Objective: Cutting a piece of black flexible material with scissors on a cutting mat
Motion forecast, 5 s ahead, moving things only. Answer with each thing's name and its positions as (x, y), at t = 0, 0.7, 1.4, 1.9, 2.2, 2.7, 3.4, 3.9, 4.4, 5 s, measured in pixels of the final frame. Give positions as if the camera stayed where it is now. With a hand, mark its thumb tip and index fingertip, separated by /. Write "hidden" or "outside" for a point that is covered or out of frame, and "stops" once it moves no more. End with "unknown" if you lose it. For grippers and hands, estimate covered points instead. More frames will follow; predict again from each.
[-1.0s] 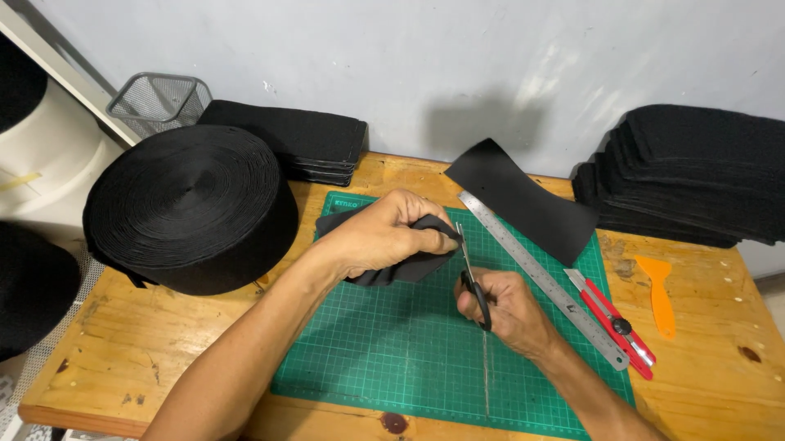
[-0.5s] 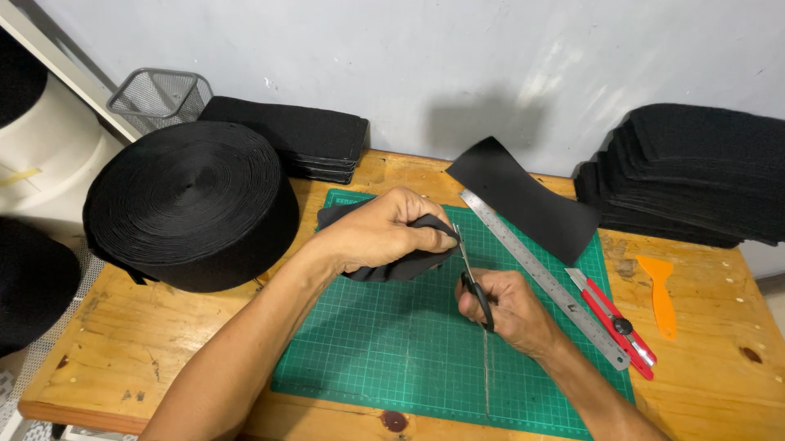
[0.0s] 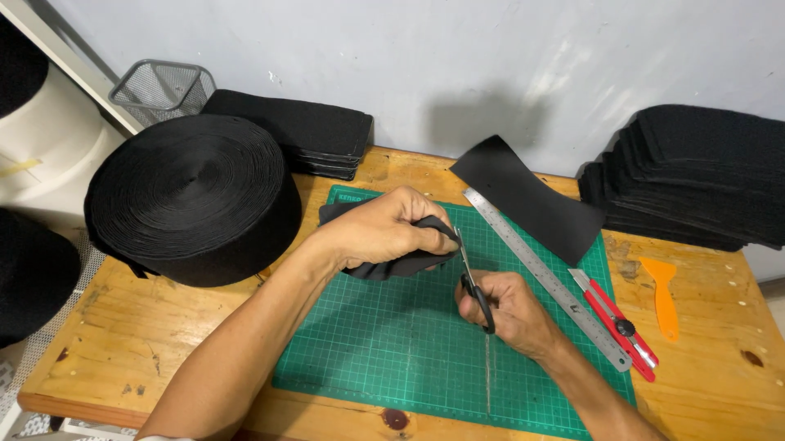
black-handled scissors: (471, 278) (467, 282) (466, 283) (474, 283) (506, 243) (533, 234) (524, 234) (538, 235) (536, 233) (529, 236)
black flexible sheet piece: (395, 262) (392, 262) (390, 263) (395, 261) (420, 264) (429, 251) (454, 261) (470, 190) (475, 216) (440, 224)
left hand: (449, 246)/(444, 256) (446, 251)/(441, 260) (440, 259)/(437, 267) (442, 253)/(440, 260) (462, 228)/(466, 224) (464, 211)/(460, 200) (468, 259)/(442, 227) (503, 230)/(454, 236) (501, 252)/(485, 243) (475, 218)/(470, 212)
right hand: (450, 304)/(473, 326) (448, 310)/(471, 331) (454, 313)/(477, 339) (453, 309)/(479, 324) (479, 267)/(497, 263) (503, 244)/(514, 248) (495, 249)/(517, 239) (506, 238)/(519, 240) (504, 249)/(511, 236) (493, 242)/(497, 249)

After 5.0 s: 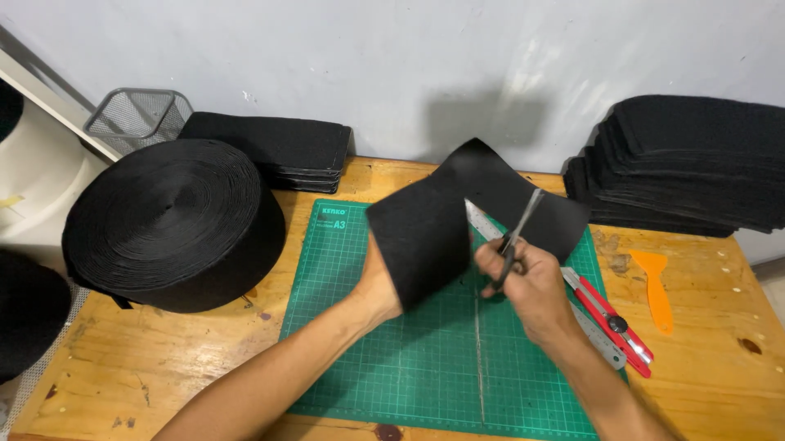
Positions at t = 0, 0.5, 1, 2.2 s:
black-handled scissors: (512, 240) (484, 260) (472, 267) (471, 271)
black flexible sheet piece: (420, 235) (355, 170) (360, 163) (341, 145)
left hand: (454, 227)/(449, 221) (436, 217)/(430, 211) (453, 228)/(432, 213) (441, 216)/(433, 224)
right hand: (475, 249)/(481, 255) (458, 267)/(469, 289) (454, 270)/(466, 301) (453, 285)/(466, 302)

